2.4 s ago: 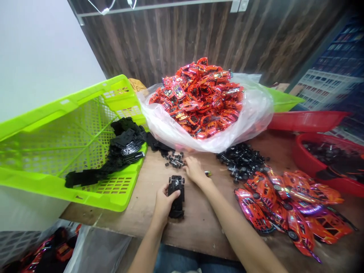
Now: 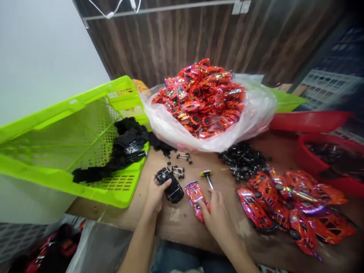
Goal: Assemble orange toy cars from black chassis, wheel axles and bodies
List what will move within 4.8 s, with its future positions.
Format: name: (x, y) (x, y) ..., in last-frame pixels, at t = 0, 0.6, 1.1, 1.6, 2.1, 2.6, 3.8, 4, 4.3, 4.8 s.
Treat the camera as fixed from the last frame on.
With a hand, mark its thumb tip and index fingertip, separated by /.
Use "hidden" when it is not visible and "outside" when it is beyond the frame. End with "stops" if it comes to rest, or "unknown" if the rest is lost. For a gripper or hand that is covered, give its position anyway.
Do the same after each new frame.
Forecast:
black toy car chassis: (169, 185) (196, 194) hidden hidden hidden (195, 206) (199, 198) (197, 197) (200, 197) hidden
orange toy car body: (196, 199) (205, 196) (206, 203) (193, 199) (191, 202) (192, 197) hidden hidden (190, 186) (210, 203)
small hammer with black handle: (211, 186) (211, 186) (211, 186) (211, 186) (211, 186) (211, 186) (247, 215) (237, 224) (228, 201) (226, 195)
left hand: (172, 179)/(163, 174) (200, 197)/(196, 182) (210, 201)/(205, 189) (190, 197)/(185, 186) (192, 198)/(189, 198) (192, 203)/(191, 195) (194, 193)/(192, 188) (193, 192)/(191, 187) (196, 196)/(199, 177) (200, 209)/(215, 199)
right hand: (201, 202)/(204, 194) (200, 205)/(205, 190) (209, 200)/(207, 189) (196, 207)/(194, 197) (200, 205)/(198, 205) (199, 206)/(195, 198) (244, 239)/(237, 234) (243, 256)/(234, 263) (230, 220)/(227, 208) (221, 209)/(214, 199)

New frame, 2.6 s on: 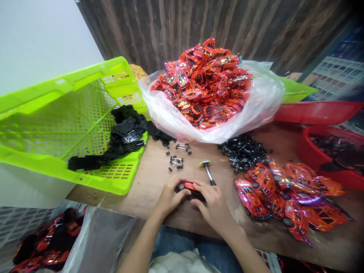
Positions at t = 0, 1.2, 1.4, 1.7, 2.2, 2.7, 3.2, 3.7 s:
black toy car chassis: (192, 194) (196, 186) (195, 186) (198, 186) hidden hidden hidden (186, 188)
orange toy car body: (189, 186) hidden hidden (188, 175) (207, 192) (198, 187) (193, 184) (186, 180)
small hammer with black handle: (212, 181) (242, 204) (231, 212) (224, 190) (224, 185) stops
left hand: (189, 192)/(188, 184) (192, 182)/(190, 177) (191, 181)/(189, 177) (193, 185)/(198, 167) (197, 198)/(212, 188) (194, 193)/(202, 180) (189, 188)/(197, 174) (183, 187)/(183, 181)
right hand: (196, 195)/(192, 186) (238, 225)/(232, 221) (236, 240)/(227, 245) (226, 207)/(224, 197) (218, 198)/(212, 189) (204, 193)/(203, 184) (198, 190)/(194, 181) (196, 185)/(194, 185)

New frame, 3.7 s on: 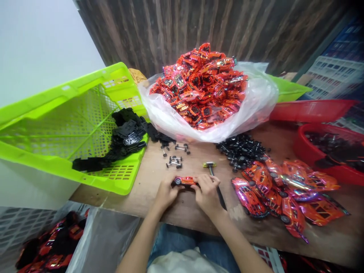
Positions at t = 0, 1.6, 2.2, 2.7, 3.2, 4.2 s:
orange toy car body: (186, 180) hidden (301, 180) stops
black toy car chassis: hidden hidden (167, 170) (180, 182) (178, 198) (165, 194)
wheel axle with motor: hidden hidden hidden hidden (195, 185) (166, 179)
left hand: (183, 186)/(183, 181) (137, 147)/(136, 147) (163, 166)/(173, 165) (187, 181)/(182, 176) (181, 194)/(182, 191) (170, 190)/(166, 184)
right hand: (195, 185)/(193, 185) (286, 188)/(286, 185) (231, 164)/(226, 165) (197, 188)/(198, 193) (192, 189)/(194, 188) (182, 173)/(178, 169)

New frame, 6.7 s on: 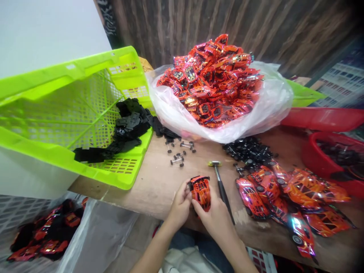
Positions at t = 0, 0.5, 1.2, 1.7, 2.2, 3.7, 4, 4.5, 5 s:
small hammer with black handle: (222, 190) (222, 190) (222, 190) (222, 190) (222, 190) (222, 190) (222, 190) (225, 214) (220, 185)
black toy car chassis: (192, 190) hidden hidden hidden hidden (199, 198) (199, 190) (198, 183) hidden
orange toy car body: (201, 193) (209, 194) (197, 190) (202, 193) (203, 195) (196, 186) (192, 180) (200, 181) (211, 182)
left hand: (196, 192)/(193, 180) (214, 197)/(210, 183) (199, 188)/(197, 182) (202, 189)/(201, 184) (201, 191)/(201, 190) (201, 188)/(198, 186) (200, 182)/(196, 182) (195, 180)/(192, 175) (204, 185)/(214, 168)
right hand: (196, 200)/(203, 184) (212, 201)/(212, 183) (203, 194)/(198, 186) (207, 185)/(208, 191) (212, 203)/(209, 194) (205, 181)/(204, 187) (210, 179)/(210, 182) (236, 233)/(229, 235) (221, 192)/(223, 175)

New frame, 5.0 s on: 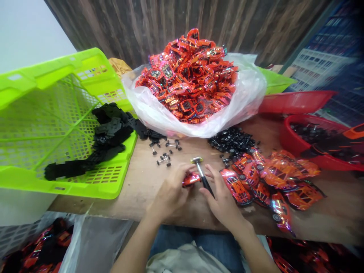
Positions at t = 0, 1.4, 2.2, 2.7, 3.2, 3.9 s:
orange toy car body: (287, 169) (285, 167) (285, 186) outside hidden hidden
orange toy car body: (192, 180) (243, 170) (257, 185) outside hidden hidden
bunch of orange toy cars: (259, 191) (259, 188) (270, 202) outside outside hidden
bunch of orange toy cars: hidden (309, 177) (309, 177) (309, 177) (309, 177) (293, 173)
left hand: (186, 183)/(193, 166) (255, 179)/(250, 173) (273, 200)/(263, 182) outside/(357, 267) outside (273, 178)/(258, 160)
right hand: (204, 188)/(205, 171) (271, 179)/(267, 175) (280, 201)/(264, 194) outside outside (306, 168)/(303, 166)

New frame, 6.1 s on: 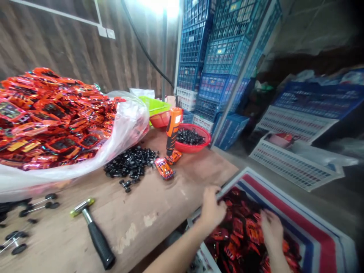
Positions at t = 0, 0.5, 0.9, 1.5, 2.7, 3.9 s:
pair of orange toy cars: (167, 165) (163, 167) (214, 215) (241, 253) hidden hidden
left hand: (220, 204)/(220, 189) (171, 178)/(168, 168) (213, 245)/(210, 205) (233, 263)/(237, 240) (217, 200)/(224, 202) (226, 248)/(226, 243)
right hand: (247, 195)/(247, 194) (167, 157)/(171, 154) (212, 223)/(217, 210) unknown

